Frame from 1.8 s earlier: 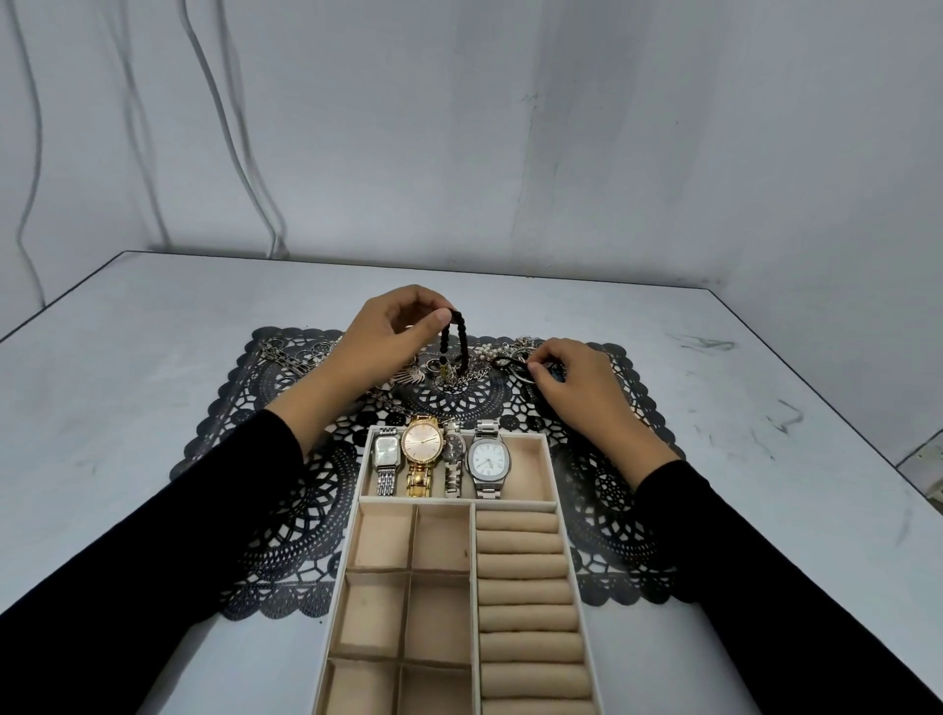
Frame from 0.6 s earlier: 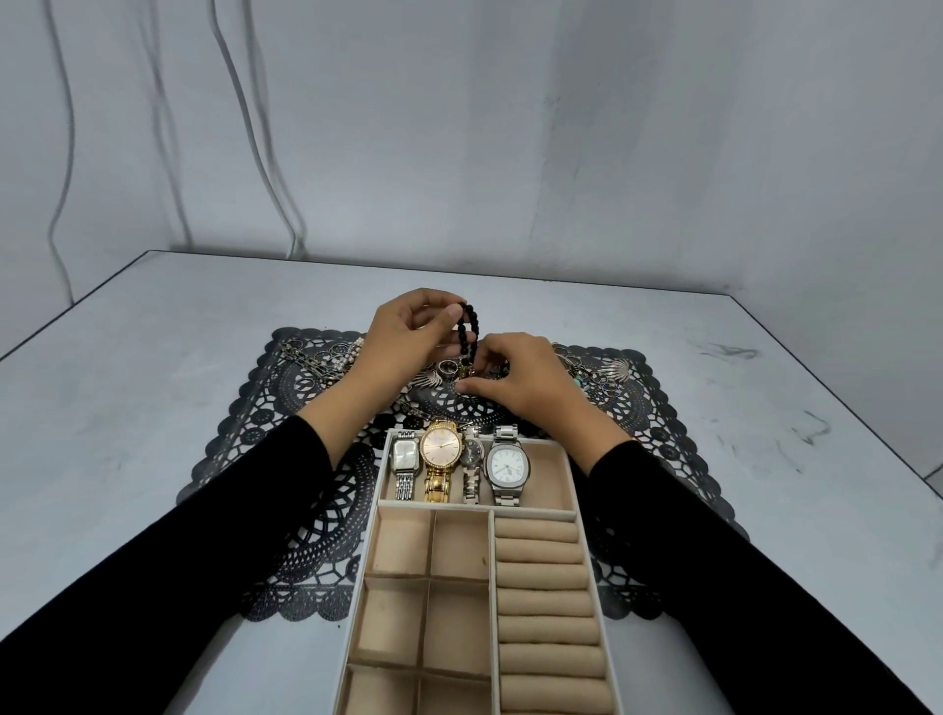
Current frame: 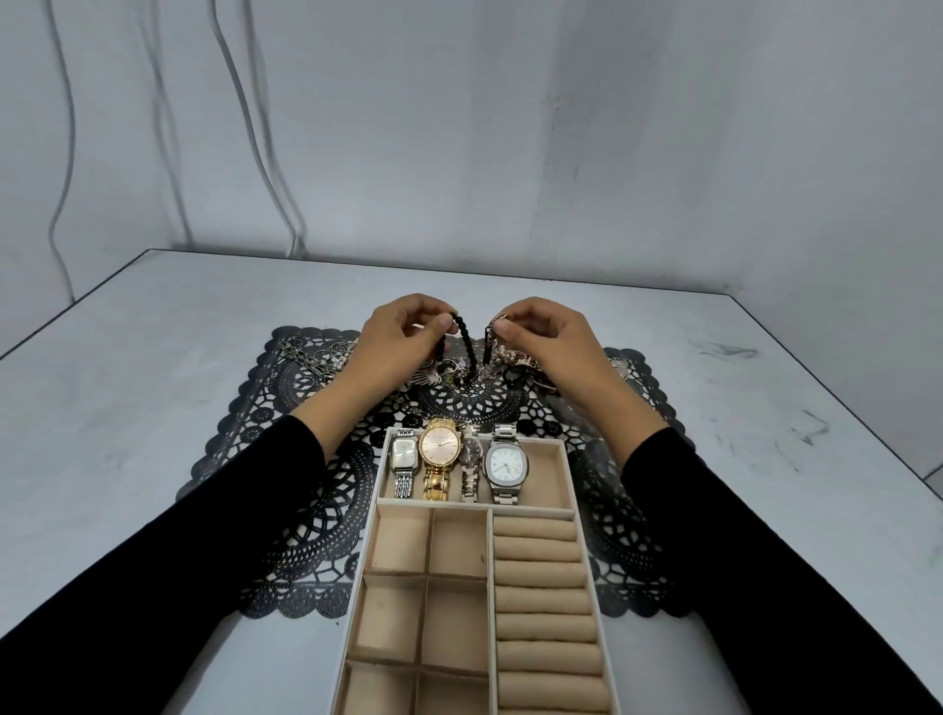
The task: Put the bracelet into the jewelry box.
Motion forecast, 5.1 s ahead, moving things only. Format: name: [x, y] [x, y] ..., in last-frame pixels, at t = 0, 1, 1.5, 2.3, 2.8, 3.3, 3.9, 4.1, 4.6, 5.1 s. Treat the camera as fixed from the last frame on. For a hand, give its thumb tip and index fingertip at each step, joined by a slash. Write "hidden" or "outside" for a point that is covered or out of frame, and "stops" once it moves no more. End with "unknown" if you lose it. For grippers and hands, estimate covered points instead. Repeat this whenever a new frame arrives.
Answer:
black beaded bracelet: [457, 348] [445, 337] [429, 323] [400, 356] [372, 389] [362, 394] [366, 396] stops
silver and black chain bracelet: [489, 346] [495, 357] [499, 333] [518, 360] [511, 435] [464, 530] [458, 551] stops
left hand: [447, 315]/[455, 313] [437, 306]/[446, 303] [415, 295]/[424, 292] [376, 319]/[391, 311] [347, 348]/[362, 338] [335, 352]/[351, 343] [339, 353]/[355, 346] [337, 357]/[353, 350] [343, 360]/[355, 351] [344, 363]/[359, 354]
right hand: [495, 326]/[496, 324] [501, 338]/[499, 334] [501, 311]/[498, 305] [528, 327]/[519, 308] [524, 396]/[512, 376] [471, 498]/[463, 471] [461, 540]/[452, 514] [465, 539]/[458, 511] [466, 543]/[452, 522] [473, 530]/[451, 519]

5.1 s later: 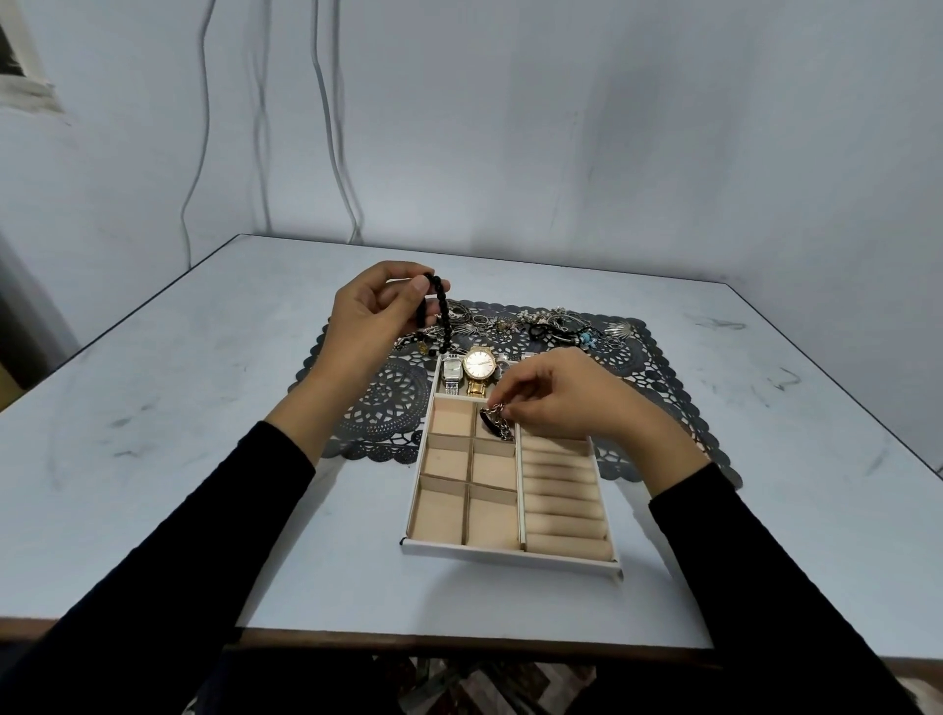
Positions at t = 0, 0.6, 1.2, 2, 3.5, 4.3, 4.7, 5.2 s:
black beaded bracelet: [436, 314] [438, 316] [437, 316] [447, 334] [450, 400] [469, 407] stops
left hand: [419, 285]/[431, 278] [422, 286]/[433, 281] [423, 287]/[435, 281] [437, 302]/[445, 296] [430, 387]/[437, 368] [453, 410]/[462, 396] [456, 412]/[468, 400] [460, 408]/[478, 398]
right hand: [505, 413]/[490, 404] [483, 425]/[470, 411] [486, 426]/[475, 421] [603, 401]/[603, 380] stops

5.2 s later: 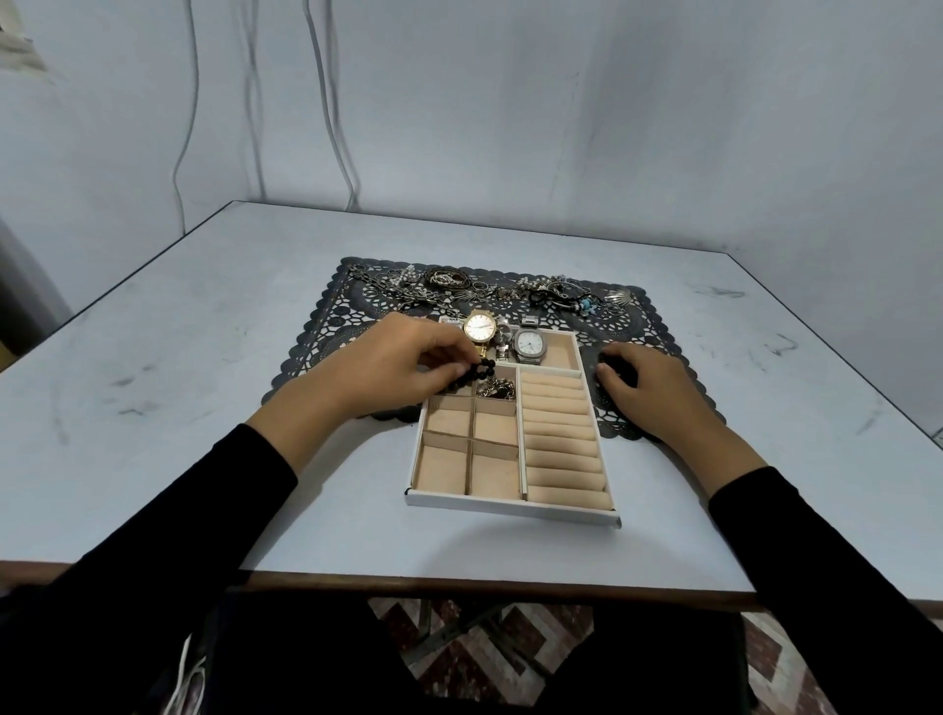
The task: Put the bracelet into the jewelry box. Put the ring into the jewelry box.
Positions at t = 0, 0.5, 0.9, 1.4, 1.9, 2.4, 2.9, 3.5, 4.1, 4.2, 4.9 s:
black beaded bracelet: [474, 372] [470, 370] [454, 375] [460, 381] [452, 382] stops
left hand: [462, 369]/[479, 358] [479, 374]/[491, 359] [468, 385]/[473, 375] [461, 383]/[474, 363] [427, 307]/[439, 295] [442, 299]/[449, 294] [450, 285]/[455, 292] [468, 294]/[467, 292] [470, 296]/[474, 289] [470, 298]/[474, 290] [458, 269]/[461, 268]
right hand: [601, 366]/[602, 350] [601, 366]/[602, 350] [602, 365]/[602, 350] [602, 365]/[603, 349] [601, 337]/[604, 317] [559, 302]/[557, 287] [499, 289]/[489, 278] [497, 294]/[491, 291] [504, 286]/[499, 285] [504, 286]/[499, 286] [511, 280]/[507, 277]

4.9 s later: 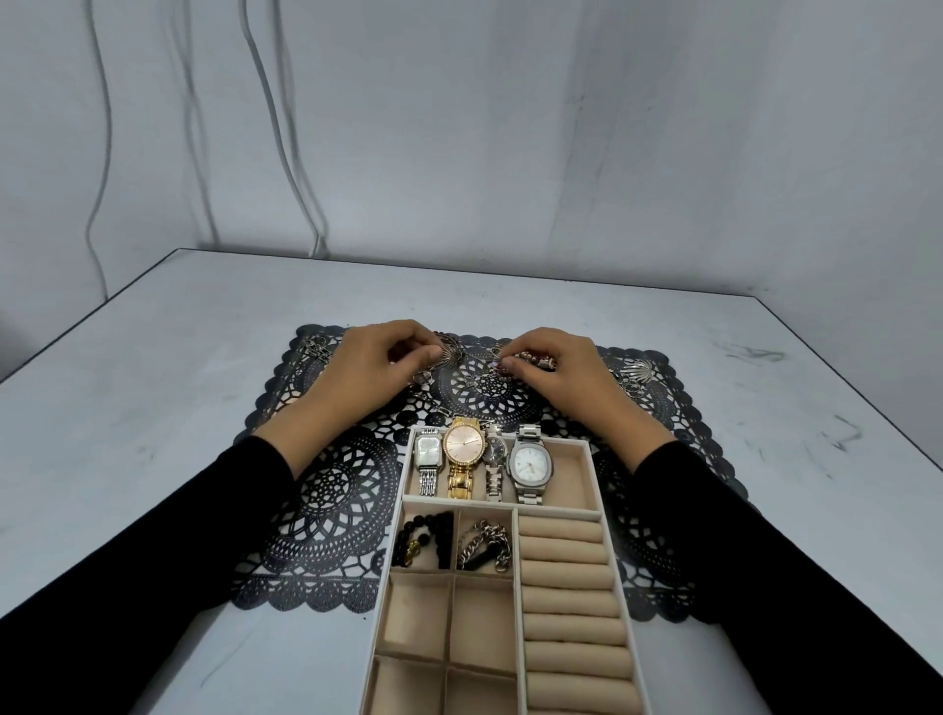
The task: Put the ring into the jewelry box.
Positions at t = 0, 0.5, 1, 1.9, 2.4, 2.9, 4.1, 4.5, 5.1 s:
gold band ring: [495, 364] [510, 387] [519, 460] [477, 623] [480, 632] stops
silver wing-shaped jewelry piece: [441, 358] [420, 376] [392, 436] [398, 484] [394, 489] [401, 483] [426, 556] [423, 591] [424, 615]
left hand: [438, 351]/[441, 349] [416, 367]/[417, 359] [384, 436]/[389, 419] [380, 480]/[389, 461] [378, 481]/[387, 465] [380, 479]/[390, 469] [418, 552]/[430, 538] [421, 593]/[434, 582] [433, 601]/[449, 603]
right hand: [505, 361]/[499, 357] [527, 388]/[522, 379] [537, 458]/[529, 440] [492, 633]/[477, 610] [481, 630]/[465, 623] [521, 552]/[499, 515] [619, 501]/[615, 490] stops

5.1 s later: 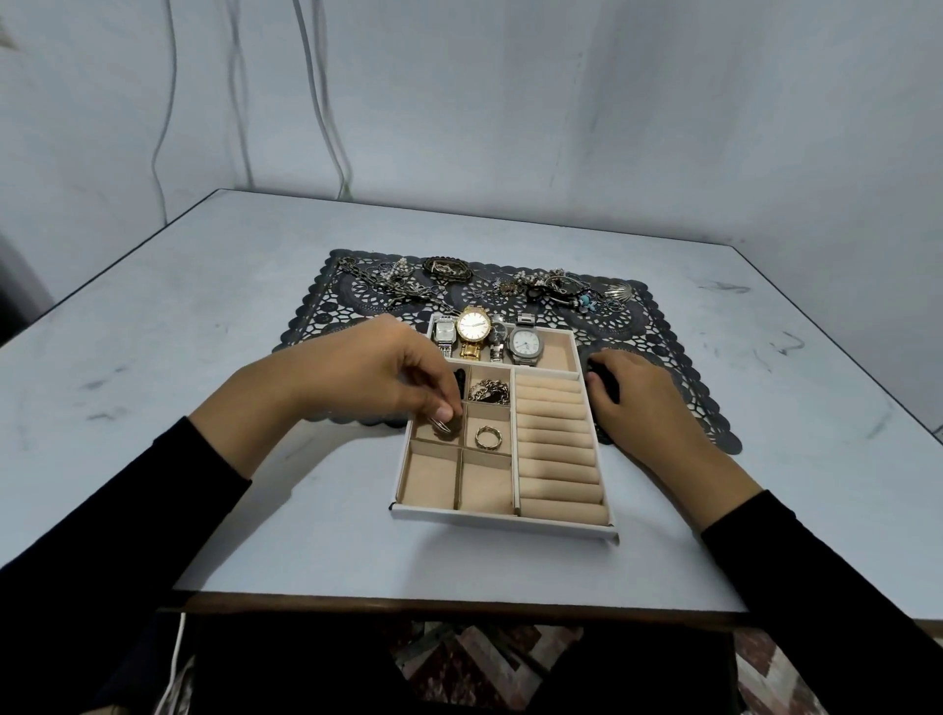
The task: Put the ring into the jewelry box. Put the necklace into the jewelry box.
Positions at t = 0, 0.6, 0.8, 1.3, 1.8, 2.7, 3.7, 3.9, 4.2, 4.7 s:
gold link chain necklace: hidden hidden hidden [508, 285] [508, 285] [508, 285] [527, 268] [526, 269] [525, 264] [528, 255]
left hand: [452, 408]/[463, 408] [445, 426]/[456, 418] [451, 416]/[461, 404] [414, 298]/[430, 285] [435, 301]/[446, 282] [434, 275]/[441, 273] [434, 268]/[438, 265] [434, 268]/[438, 266] [435, 269]/[437, 266] [434, 266]/[439, 258]
right hand: [594, 370]/[591, 364] [593, 372]/[593, 366] [593, 372]/[591, 362] [601, 338]/[599, 317] [543, 308]/[539, 285] [518, 289]/[507, 275] [527, 255]/[525, 252] [527, 260]/[517, 255] [530, 248]/[526, 247] [530, 236]/[528, 231]

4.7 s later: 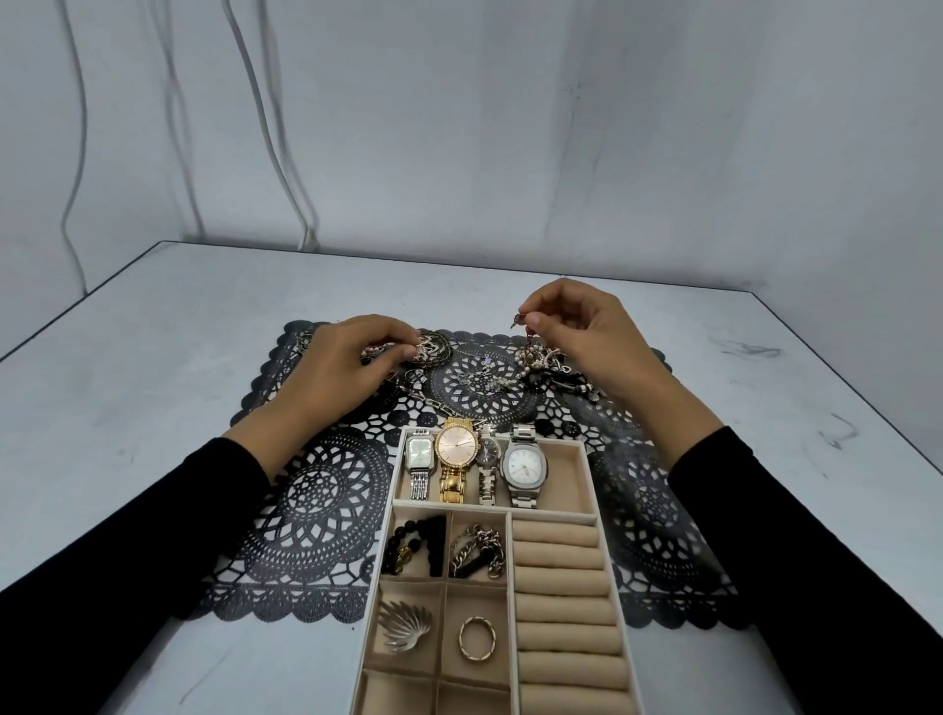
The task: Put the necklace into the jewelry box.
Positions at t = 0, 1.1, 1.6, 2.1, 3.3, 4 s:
gold link chain necklace: [525, 345] [518, 315] [525, 325] [535, 345] [499, 643] [482, 660]
small silver ring: [417, 349] [423, 333] [424, 331] [417, 344] [395, 435] [402, 444]
left hand: [408, 351]/[415, 341] [411, 346]/[414, 333] [411, 344]/[414, 329] [404, 360]/[408, 343] [383, 456]/[384, 429] [391, 459]/[392, 433]
right hand: [527, 318]/[524, 313] [538, 270]/[534, 257] [546, 274]/[542, 263] [560, 276]/[560, 257] [525, 567]/[510, 540] [498, 633]/[480, 609]

